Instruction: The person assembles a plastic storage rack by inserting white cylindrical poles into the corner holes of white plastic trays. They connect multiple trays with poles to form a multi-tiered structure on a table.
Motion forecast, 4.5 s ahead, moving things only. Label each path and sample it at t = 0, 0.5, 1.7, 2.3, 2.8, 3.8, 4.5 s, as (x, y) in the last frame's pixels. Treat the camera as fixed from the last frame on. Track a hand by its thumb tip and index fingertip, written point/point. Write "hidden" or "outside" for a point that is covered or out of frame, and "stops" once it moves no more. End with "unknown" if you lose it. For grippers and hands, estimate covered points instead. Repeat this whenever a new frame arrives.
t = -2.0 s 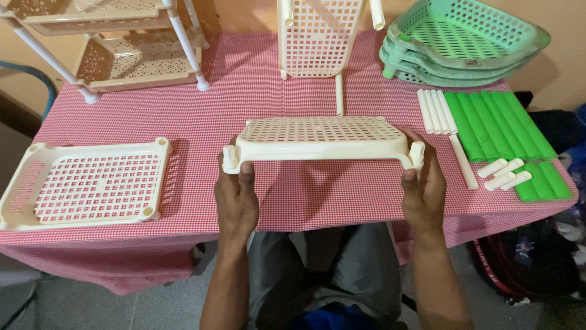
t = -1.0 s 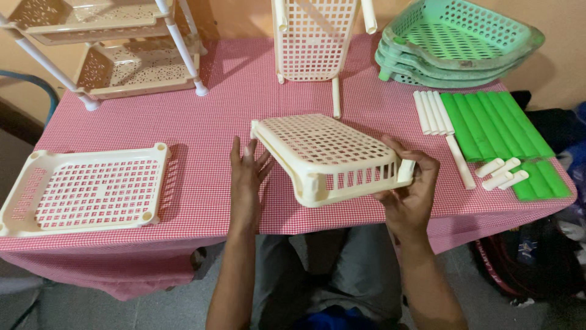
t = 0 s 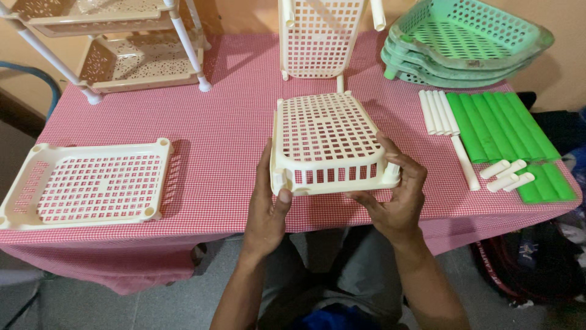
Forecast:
white perforated plastic tray: (328, 138) (319, 153) (310, 135) (329, 160) (337, 155) (325, 129) (333, 138)
left hand: (287, 192)/(269, 144) (246, 156)/(265, 140) (319, 175)/(320, 160) (285, 174)/(245, 133) (298, 161)/(288, 142) (305, 153)/(305, 135) (262, 147)/(223, 108)
right hand: (349, 193)/(390, 156) (362, 214)/(398, 169) (346, 167)/(339, 144) (365, 151)/(371, 129) (356, 144)/(385, 106) (333, 162)/(340, 135) (415, 145)/(418, 119)

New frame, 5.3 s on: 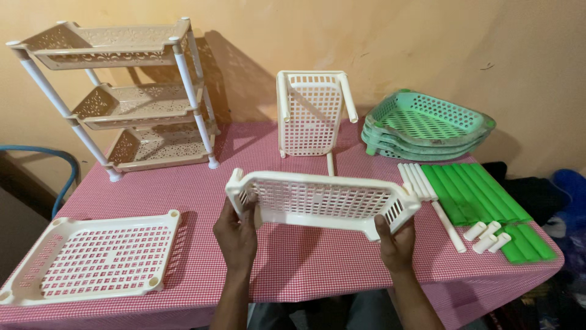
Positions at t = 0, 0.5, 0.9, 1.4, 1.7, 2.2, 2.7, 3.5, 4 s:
left hand: (252, 201)/(247, 191) (251, 216)/(247, 187) (276, 237)/(260, 200) (263, 217)/(256, 204) (261, 213)/(256, 206) (260, 212)/(259, 205) (261, 204)/(249, 190) (306, 231)/(293, 208) (298, 228)/(288, 204)
right hand: (379, 215)/(387, 193) (397, 200)/(378, 189) (407, 215)/(390, 206) (398, 206)/(377, 198) (397, 205)/(376, 200) (397, 205)/(377, 200) (387, 219)/(383, 207) (346, 237)/(399, 198) (349, 230)/(377, 194)

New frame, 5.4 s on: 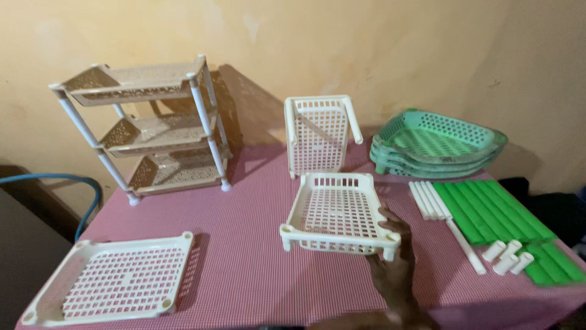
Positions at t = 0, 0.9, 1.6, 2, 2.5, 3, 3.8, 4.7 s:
white perforated plastic tray: (337, 215) (330, 232) (329, 223) (319, 221) (318, 222) (321, 222) (328, 225) (296, 238)
left hand: outside/(374, 286) (269, 261)/(262, 231) (283, 254)/(268, 215) (286, 268)/(255, 216) (277, 252)/(252, 221) (280, 257)/(256, 219) (259, 236)/(255, 225) (253, 250)/(232, 220)
right hand: (358, 242)/(381, 222) (361, 236)/(432, 210) (387, 224)/(392, 206) (379, 244)/(383, 214) (366, 260)/(385, 215) (372, 258)/(388, 215) (405, 238)/(403, 230) (389, 250)/(386, 226)

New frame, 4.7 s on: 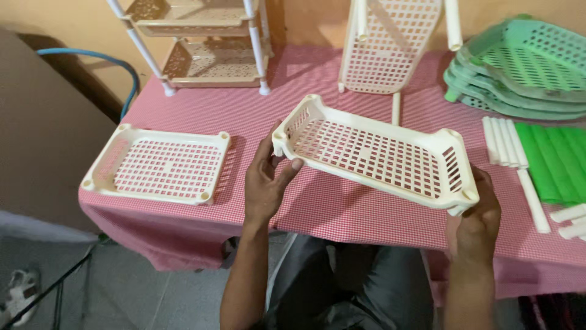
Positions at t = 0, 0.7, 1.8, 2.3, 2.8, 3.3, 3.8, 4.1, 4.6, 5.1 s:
white perforated plastic tray: (369, 156) (172, 162) (157, 175) (158, 174) (160, 171) (152, 169) stops
left hand: (302, 162)/(281, 126) (95, 187)/(72, 159) (66, 198)/(76, 182) (70, 195)/(77, 184) (75, 195)/(80, 184) (66, 198)/(53, 185) (159, 185)/(131, 160) (296, 164)/(275, 122) (381, 146)/(365, 95) (371, 69)/(367, 37)
right hand: (464, 190)/(462, 163) (260, 173)/(262, 133) (228, 196)/(221, 160) (226, 196)/(219, 159) (224, 191)/(215, 155) (223, 190)/(220, 152) (259, 176)/(262, 131) (339, 167)/(357, 123) (408, 146)/(440, 103) (432, 80)/(446, 47)

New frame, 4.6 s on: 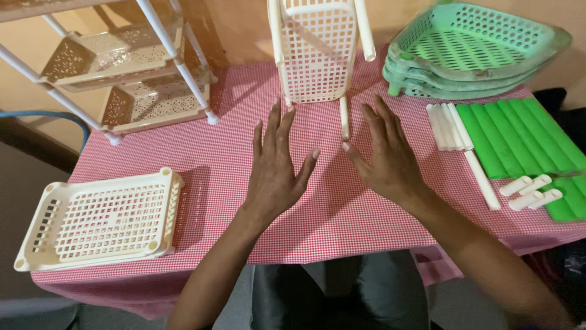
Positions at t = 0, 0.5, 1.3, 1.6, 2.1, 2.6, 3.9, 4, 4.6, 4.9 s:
white cylindrical pole: (364, 29) (364, 29) (364, 29) (364, 29) (297, 240) (331, 155) (318, 126) stops
left hand: (317, 155)/(288, 111) (291, 82)/(278, 53) (295, 91)/(286, 68) (298, 91)/(286, 63) (300, 102)/(272, 68) (309, 148)/(305, 124) (285, 138)/(277, 123) (285, 138)/(276, 124) (286, 141)/(279, 127) (286, 140)/(271, 126)
right hand: (346, 149)/(365, 102) (351, 82)/(355, 50) (322, 134)/(324, 120) (311, 191)/(314, 171) (305, 255)/(295, 236) (333, 165)/(328, 147) (352, 131)/(360, 120) stops

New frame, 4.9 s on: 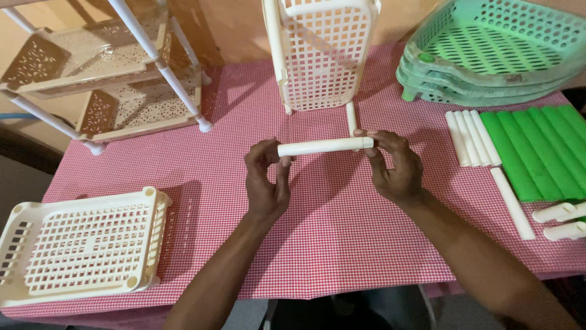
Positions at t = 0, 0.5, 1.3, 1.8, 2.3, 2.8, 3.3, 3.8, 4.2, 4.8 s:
white cylindrical pole: (326, 146) (305, 147) (330, 155) (328, 144) (332, 143) (336, 138) (345, 140) (352, 141) (341, 148) (333, 151)
left hand: (288, 156)/(272, 140) (295, 154)/(294, 142) (314, 169)/(307, 151) (287, 157)/(283, 141) (286, 157)/(278, 149) (299, 161)/(288, 142) (303, 163)/(295, 145) (309, 165)/(301, 143) (301, 163)/(293, 153) (294, 162)/(285, 153)
right hand: (367, 145)/(373, 134) (343, 160)/(346, 147) (359, 153)/(362, 136) (371, 146)/(377, 129) (373, 148)/(380, 142) (380, 145)/(382, 137) (388, 146)/(389, 137) (396, 147)/(395, 135) (385, 152)/(386, 142) (374, 155)/(377, 145)

